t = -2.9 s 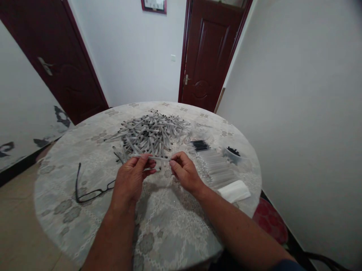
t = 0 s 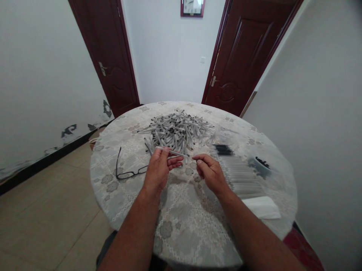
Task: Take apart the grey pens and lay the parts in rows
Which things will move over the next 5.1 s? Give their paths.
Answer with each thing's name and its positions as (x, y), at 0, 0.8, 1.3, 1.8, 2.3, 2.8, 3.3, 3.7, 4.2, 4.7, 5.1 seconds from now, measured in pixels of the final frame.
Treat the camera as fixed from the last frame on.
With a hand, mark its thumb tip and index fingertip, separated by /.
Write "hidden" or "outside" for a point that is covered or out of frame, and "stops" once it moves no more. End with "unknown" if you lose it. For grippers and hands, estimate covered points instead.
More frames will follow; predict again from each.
grey pen: (173, 153) (175, 152) (179, 155) (173, 151) (171, 150) (175, 152) (193, 169) (236, 173) (245, 183) (243, 186) hidden
left hand: (170, 147)/(170, 151) (177, 149)/(177, 153) (178, 152)/(179, 154) (172, 147)/(172, 151) (173, 148)/(172, 151) (181, 151)/(180, 155) (196, 167)/(195, 170) (192, 163)/(189, 167) (191, 161)/(189, 164) (184, 156)/(183, 159) (163, 147)/(163, 146)
right hand: (198, 161)/(193, 160) (238, 155)/(235, 151) (197, 168)/(198, 163) (240, 147)/(236, 144) (216, 149)/(214, 149) (211, 153)/(208, 153) (194, 175)/(192, 172) (238, 175)/(233, 173) (254, 184)/(249, 182) (251, 183)/(247, 182) (207, 179)/(198, 172)

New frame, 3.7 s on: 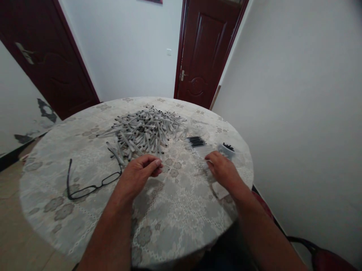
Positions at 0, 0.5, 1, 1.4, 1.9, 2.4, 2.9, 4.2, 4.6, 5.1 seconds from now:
grey pen: (207, 161) (216, 168) (215, 171) hidden hidden hidden hidden hidden hidden hidden
grey pen: (145, 167) (145, 167) (145, 167) (145, 167) (145, 167) (161, 146) (147, 157) (148, 158) (144, 156) (140, 154)
left hand: (163, 161)/(161, 165) (163, 159)/(161, 163) (154, 155)/(154, 159) (127, 149)/(127, 149) (127, 148)/(127, 149) (152, 151)/(156, 156) (144, 150)/(148, 154) (148, 156)/(156, 153) (156, 154)/(157, 156) (152, 153)/(154, 157)
right hand: (209, 162)/(205, 162) (223, 167)/(219, 166) (220, 166)/(217, 166) (182, 173)/(173, 168) (164, 166)/(163, 166) (176, 152)/(177, 149) (169, 159)/(163, 160) (173, 150)/(174, 153) (166, 155)/(167, 167) (163, 162)/(165, 164)

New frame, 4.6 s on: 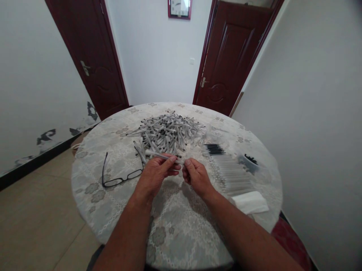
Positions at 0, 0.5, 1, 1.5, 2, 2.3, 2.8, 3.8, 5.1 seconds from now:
grey pen: (167, 157) (164, 155) (164, 156) (164, 157) (164, 157) (163, 156) (162, 157) (158, 154) (165, 156)
left hand: (177, 157)/(177, 160) (174, 156)/(174, 160) (175, 156)/(175, 159) (175, 157)/(175, 160) (174, 156)/(174, 159) (174, 156)/(174, 158) (174, 156)/(174, 158) (166, 152)/(166, 156) (171, 154)/(169, 155)
right hand: (186, 160)/(185, 171) (183, 165)/(184, 168) (185, 163)/(183, 173) (185, 163)/(182, 173) (185, 162)/(182, 172) (186, 163)/(182, 164) (187, 161)/(181, 166) (181, 167)/(184, 165) (182, 168)/(180, 166)

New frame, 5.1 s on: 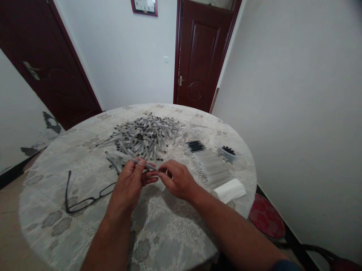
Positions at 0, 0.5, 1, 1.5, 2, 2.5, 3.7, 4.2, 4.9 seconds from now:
grey pen: (140, 164) (119, 162) (117, 161) (126, 160) (152, 168) (159, 174) (147, 170) (151, 172) (156, 176)
black ink refill: hidden (161, 169) (192, 144) (193, 142) hidden hidden hidden hidden hidden
left hand: (147, 161)/(146, 162) (128, 159)/(128, 162) (128, 158)/(129, 162) (135, 158)/(135, 161) (159, 169)/(160, 177) (163, 179)/(162, 189) (147, 167)/(153, 178) (154, 171)/(157, 174) (156, 168)/(156, 169)
right hand: (160, 173)/(159, 172) (173, 175)/(166, 178) (188, 151)/(188, 146) (190, 148)/(190, 146) (173, 156)/(170, 154) (166, 164)/(167, 166) (179, 164)/(180, 168) (196, 143)/(196, 135) (159, 177)/(160, 176)

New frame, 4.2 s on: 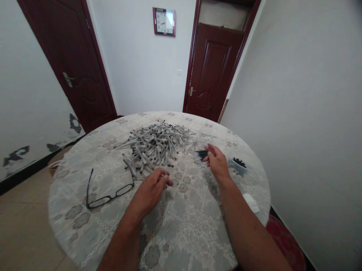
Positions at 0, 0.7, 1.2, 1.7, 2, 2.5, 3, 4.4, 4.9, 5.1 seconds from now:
grey pen: (165, 176) (170, 181) (211, 186) (229, 185) (229, 188) hidden hidden hidden hidden hidden
grey pen: hidden hidden hidden hidden hidden (154, 180) (152, 181) (155, 170) (142, 167) (151, 170)
left hand: (168, 176)/(170, 179) (171, 173)/(170, 174) (168, 171)/(167, 173) (167, 170)/(166, 172) (165, 170)/(164, 172) (147, 164)/(148, 164) (126, 165)/(124, 163) (160, 165)/(161, 171) (147, 162)/(148, 168) (157, 166)/(158, 173)
right hand: (208, 151)/(207, 144) (172, 182)/(173, 181) (215, 188)/(210, 187) (239, 186)/(234, 184) (238, 186)/(234, 183) (196, 195)/(188, 189) (164, 183)/(166, 183) (168, 179)/(164, 178) (171, 179)/(166, 180) (178, 181)/(174, 181)

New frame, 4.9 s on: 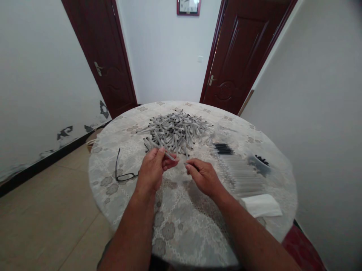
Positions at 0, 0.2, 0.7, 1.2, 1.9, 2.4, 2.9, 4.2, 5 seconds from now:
grey pen: (164, 151) (172, 154) (185, 155) (194, 161) (176, 153) (176, 154) (179, 153) (173, 152) (171, 148)
left hand: (167, 147)/(168, 153) (177, 151)/(177, 158) (185, 160)/(185, 169) (190, 165)/(190, 162) (182, 153)/(182, 155) (181, 153)/(181, 155) (182, 153)/(180, 154) (177, 150)/(176, 153) (175, 147)/(172, 151)
right hand: (189, 165)/(184, 166) (195, 169)/(191, 168) (230, 138)/(230, 132) (203, 154)/(204, 164) (197, 161)/(197, 164) (196, 160)/(196, 168) (195, 160)/(194, 162) (195, 162)/(194, 161) (254, 146)/(256, 141)

